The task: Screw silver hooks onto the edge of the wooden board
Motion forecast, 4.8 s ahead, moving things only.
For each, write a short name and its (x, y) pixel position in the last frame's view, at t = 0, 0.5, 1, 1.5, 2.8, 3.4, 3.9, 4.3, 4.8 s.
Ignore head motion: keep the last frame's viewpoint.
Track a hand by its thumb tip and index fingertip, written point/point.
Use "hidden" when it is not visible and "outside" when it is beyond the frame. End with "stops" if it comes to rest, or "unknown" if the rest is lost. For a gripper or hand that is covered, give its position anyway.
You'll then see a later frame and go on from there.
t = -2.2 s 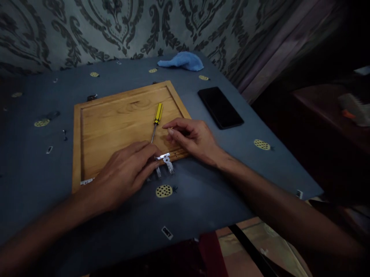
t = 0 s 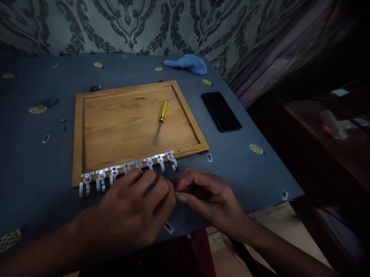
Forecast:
small screw: (175, 192) (173, 187) (174, 154) (172, 155) (171, 154) (171, 155) (170, 155) (171, 154) hidden
left hand: (164, 197)/(169, 190) (162, 194)/(163, 204) (171, 176)/(173, 146) (170, 176)/(172, 147) stops
right hand: (174, 193)/(179, 199) (180, 196)/(175, 198) (181, 151)/(180, 152) (175, 157)/(174, 158) (175, 158)/(171, 159) (176, 158)/(171, 161) (175, 159)/(167, 159) (177, 157)/(170, 155) (174, 132)/(172, 132)

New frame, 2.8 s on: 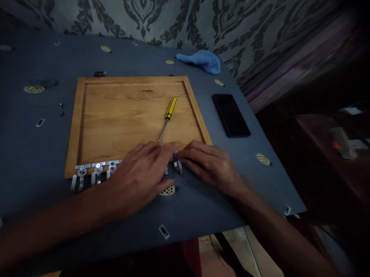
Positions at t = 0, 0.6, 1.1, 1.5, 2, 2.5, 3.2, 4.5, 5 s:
yellow and black screwdriver: (168, 118) (168, 118) (168, 118) (168, 118) (168, 118) (167, 113) (231, 124) (220, 134) (204, 126)
right hand: (180, 159)/(175, 159) (181, 159)/(175, 162) (180, 159)/(172, 159) (182, 158)/(175, 155) (181, 130)/(178, 130) (162, 115)/(168, 92) (221, 126)/(218, 122) (203, 137)/(208, 131) (194, 133)/(190, 113)

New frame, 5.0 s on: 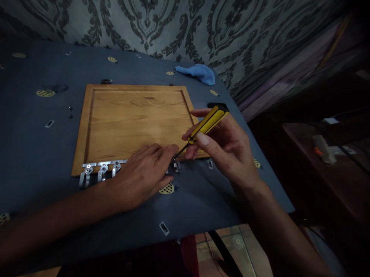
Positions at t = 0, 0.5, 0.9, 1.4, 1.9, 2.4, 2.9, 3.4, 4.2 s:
yellow and black screwdriver: (201, 129) (198, 128) (196, 129) (205, 131) (206, 134) (204, 129) (205, 134) (229, 131) (209, 142)
right hand: (193, 135)/(189, 119) (189, 138)/(191, 123) (184, 141)/(190, 133) (197, 139)/(199, 133) (199, 144)/(199, 137) (198, 134)/(196, 128) (194, 146)/(194, 128) (209, 135)/(215, 147) (186, 154)/(199, 145)

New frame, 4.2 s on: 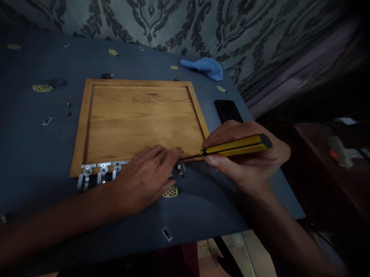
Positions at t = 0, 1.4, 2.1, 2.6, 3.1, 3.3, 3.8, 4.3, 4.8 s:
yellow and black screwdriver: (227, 148) (226, 150) (225, 152) (226, 153) (242, 150) (249, 148) (230, 148) (223, 145) (222, 146)
right hand: (195, 159)/(211, 149) (196, 162)/(210, 150) (204, 163)/(209, 145) (207, 160)/(211, 146) unknown

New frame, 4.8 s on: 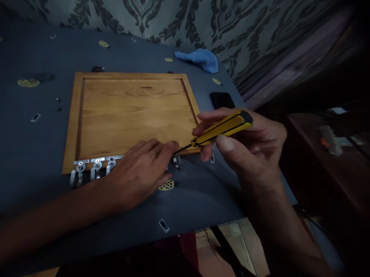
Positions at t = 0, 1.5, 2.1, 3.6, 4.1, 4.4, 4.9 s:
yellow and black screwdriver: (214, 133) (229, 134) (219, 136) (218, 137) (220, 140) (222, 142) (270, 127)
left hand: (169, 171)/(177, 149) (179, 229)/(182, 223) (177, 229)/(183, 223) (168, 166)/(177, 141) (165, 169)/(175, 141) (166, 170)/(174, 142) (165, 169)/(174, 146)
right hand: (208, 141)/(202, 120) (219, 137)/(223, 130) (205, 137)/(216, 137) (221, 139)/(202, 121) (209, 147)/(207, 137) (215, 149)/(209, 135) (261, 124)/(254, 120)

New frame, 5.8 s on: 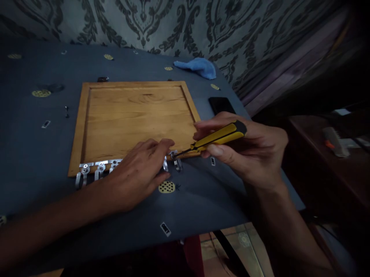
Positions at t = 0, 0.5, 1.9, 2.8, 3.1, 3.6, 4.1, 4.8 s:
right hand: (200, 147)/(199, 138) (198, 151)/(197, 134) (198, 142)/(205, 143) (194, 147)/(196, 143) (191, 146)/(199, 139) (204, 136)/(202, 135) (196, 146)/(196, 139) (187, 150)/(201, 145)

